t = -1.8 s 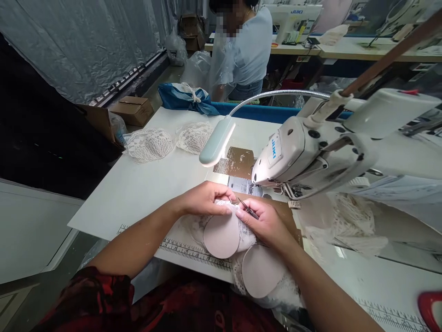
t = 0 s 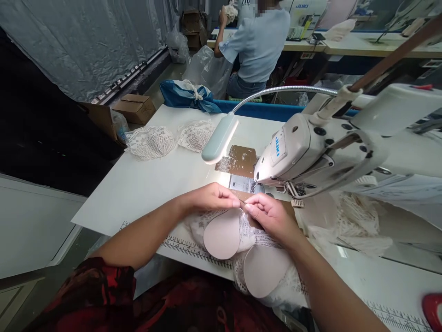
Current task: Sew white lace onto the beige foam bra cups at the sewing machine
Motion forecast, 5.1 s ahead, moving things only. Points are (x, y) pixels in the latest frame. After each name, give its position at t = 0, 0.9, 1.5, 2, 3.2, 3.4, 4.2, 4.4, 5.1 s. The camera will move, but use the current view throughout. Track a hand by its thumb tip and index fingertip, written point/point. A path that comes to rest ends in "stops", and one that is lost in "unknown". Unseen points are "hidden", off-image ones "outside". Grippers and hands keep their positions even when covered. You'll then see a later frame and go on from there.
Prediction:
black thread snips: (247, 204) (258, 222) (219, 186) (359, 226) (334, 254) (348, 254) (284, 227) (318, 249) (230, 243)
beige foam cup with lace: (223, 234) (195, 218) (140, 141) hidden hidden hidden hidden hidden hidden
beige foam cup with lace: (265, 269) (230, 246) hidden hidden hidden hidden hidden hidden hidden
lace-covered bra cup: hidden hidden hidden (330, 212) hidden outside (156, 257) (154, 253) (151, 250)
lace-covered bra cup: hidden hidden hidden hidden (267, 253) (237, 238) (154, 197) (152, 193) (153, 191)
beige cup with mesh lining: hidden hidden hidden hidden (306, 227) (295, 227) (275, 214) (296, 236) (342, 237)
left hand: (239, 203)/(238, 208) (192, 204)/(189, 202) (166, 159)/(164, 140) (230, 223)/(240, 213) outside unknown
right hand: (246, 205)/(246, 209) (243, 223)/(237, 220) (226, 190)/(212, 184) (351, 224)/(348, 231) (332, 256)/(318, 236) (339, 250)/(330, 238) (285, 231)/(279, 217) (311, 241)/(307, 225) (240, 238)/(223, 215)

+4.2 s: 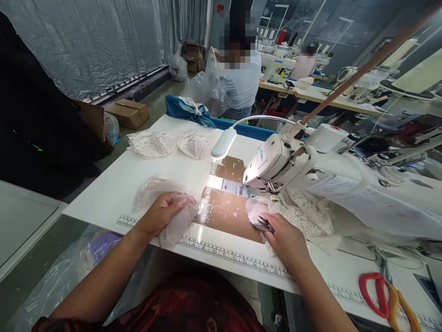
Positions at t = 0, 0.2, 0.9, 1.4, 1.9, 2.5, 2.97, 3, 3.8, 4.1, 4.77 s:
black thread snips: (265, 224) (291, 237) (224, 235) (254, 217) (257, 220) (257, 221) (254, 224) (254, 224) (251, 227) (204, 216) (202, 223)
lace-covered bra cup: (178, 219) (174, 220) (169, 220) (150, 200) (150, 200) (150, 200) (152, 215) (153, 215) (123, 256) (115, 261) (118, 251)
lace-covered bra cup: (153, 193) (151, 190) (152, 188) (147, 178) (147, 171) (147, 171) (147, 171) (147, 171) (163, 190) (170, 199) (170, 200)
beige cup with mesh lining: (258, 212) (274, 226) (307, 223) stops
left hand: (187, 198)/(194, 201) (182, 200)/(189, 201) (178, 201)/(183, 204) (160, 170)/(154, 175) (239, 167)/(242, 159) (218, 279)/(233, 267) (166, 193)/(159, 192) (167, 193)/(161, 194) (170, 219)/(180, 205) (173, 231)/(186, 211) (170, 233)/(181, 222)
right hand: (266, 227)/(262, 217) (284, 231)/(282, 219) (230, 230)/(217, 211) (249, 221)/(240, 208) (256, 218)/(248, 209) (256, 224)/(247, 212) (253, 229)/(243, 219) (253, 229)/(243, 219) (244, 227)/(232, 217) (197, 225)/(191, 217) (198, 229)/(192, 222)

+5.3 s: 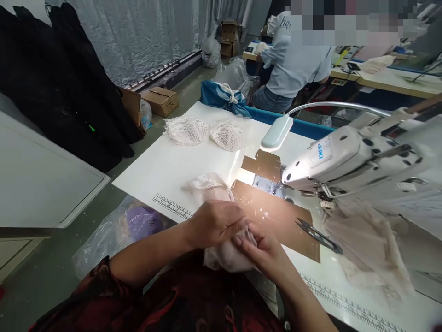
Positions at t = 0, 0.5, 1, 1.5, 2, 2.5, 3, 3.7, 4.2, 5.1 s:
lace-covered bra cup: (232, 252) (256, 247) (304, 283) (302, 268) (300, 252) (288, 264) (292, 255) (293, 254) (302, 234) (282, 255)
lace-covered bra cup: (211, 190) (221, 197) (219, 207) (183, 172) stops
left hand: (249, 220)/(243, 227) (230, 215)/(220, 204) (221, 202)/(224, 194) (218, 213)/(225, 182) (234, 227)/(234, 232) (248, 249)/(254, 242) (236, 237)/(267, 225) (255, 221)/(238, 233) (249, 223)/(263, 220) (256, 255)/(249, 248)
right hand: (237, 245)/(235, 244) (244, 237)/(238, 241) (296, 275)/(279, 268) unknown

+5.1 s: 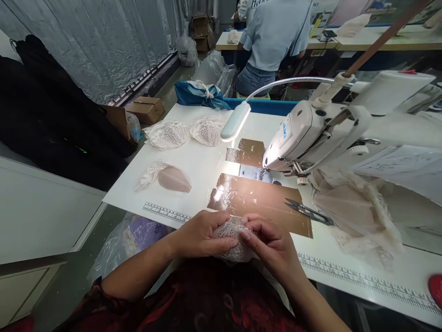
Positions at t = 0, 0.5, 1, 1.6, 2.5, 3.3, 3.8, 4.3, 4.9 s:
lace-covered bra cup: (233, 240) (237, 244) (240, 245) (187, 185) (243, 191) (244, 176) (245, 175) (228, 170) (213, 174)
lace-covered bra cup: (168, 178) (168, 178) (168, 178) (168, 178) (168, 178) (168, 178) (168, 178) (168, 178) (166, 189)
left hand: (236, 243)/(232, 238) (237, 232)/(239, 232) (244, 234)/(243, 239) (190, 165)/(187, 167) (258, 191)/(261, 190) (254, 180)/(262, 176) (249, 181)/(248, 169) (227, 179)/(218, 171) (154, 176)/(159, 181)
right hand: (242, 233)/(243, 239) (242, 228)/(244, 236) (245, 227)/(246, 234) (245, 240)/(230, 225) (269, 198)/(257, 195) (271, 194)/(258, 185) (269, 191)/(260, 182) (267, 192)/(259, 184) (254, 206)/(249, 192)

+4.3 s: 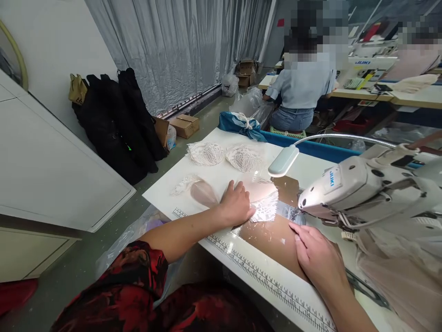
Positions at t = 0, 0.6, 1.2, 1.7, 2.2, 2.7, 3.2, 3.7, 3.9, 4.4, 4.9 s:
lace-covered bra cup: (260, 199) (244, 199) (243, 201) (210, 187) stops
lace-covered bra cup: (199, 191) (198, 201) (301, 295) (273, 260) (275, 275) (272, 275) (269, 258) (287, 278) (270, 276) (277, 281) (273, 279)
left hand: (257, 209)/(247, 197) (195, 187)/(195, 192) (257, 212)/(257, 206) (233, 247)/(246, 217) (262, 276)/(283, 250) (250, 262)/(257, 261) (252, 226)/(265, 232) (243, 242)/(249, 243) (265, 275)/(271, 251) (283, 276)/(279, 270) (259, 254)/(274, 260)
right hand: (300, 235)/(290, 224) (285, 246)/(280, 229) (354, 312)/(310, 263) (281, 295)/(278, 286) (282, 269)/(280, 270) (287, 272)/(288, 244) (291, 266)/(278, 259) (298, 270)/(297, 268) (277, 274)/(274, 268) (284, 261)/(288, 275) (288, 261)/(286, 271)

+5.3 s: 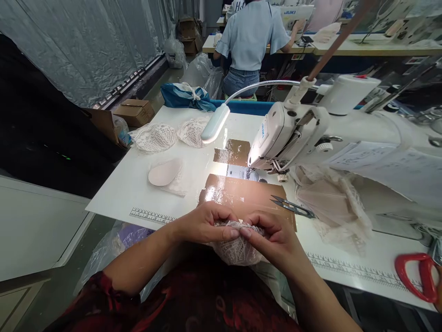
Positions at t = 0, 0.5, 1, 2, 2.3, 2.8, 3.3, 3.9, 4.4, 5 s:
lace-covered bra cup: (236, 243) (235, 233) (226, 177) (230, 174) (229, 175) (229, 175) (231, 171) (234, 208) (235, 212) (227, 196)
left hand: (240, 234)/(238, 236) (228, 201)/(219, 209) (241, 186)/(238, 190) (247, 182)/(249, 180) (247, 191)/(248, 179) (245, 183)/(249, 179) (242, 179)/(248, 172) (234, 212)/(247, 216) (242, 198)/(249, 186) (231, 185)/(246, 177)
right hand: (239, 229)/(242, 235) (252, 217)/(252, 217) (270, 192)/(262, 190) (260, 191)/(248, 181) (264, 191)/(251, 186) (260, 193)/(246, 187) (261, 193)/(246, 184) (256, 192)/(248, 188) (255, 192)/(248, 186) (254, 187)/(249, 186)

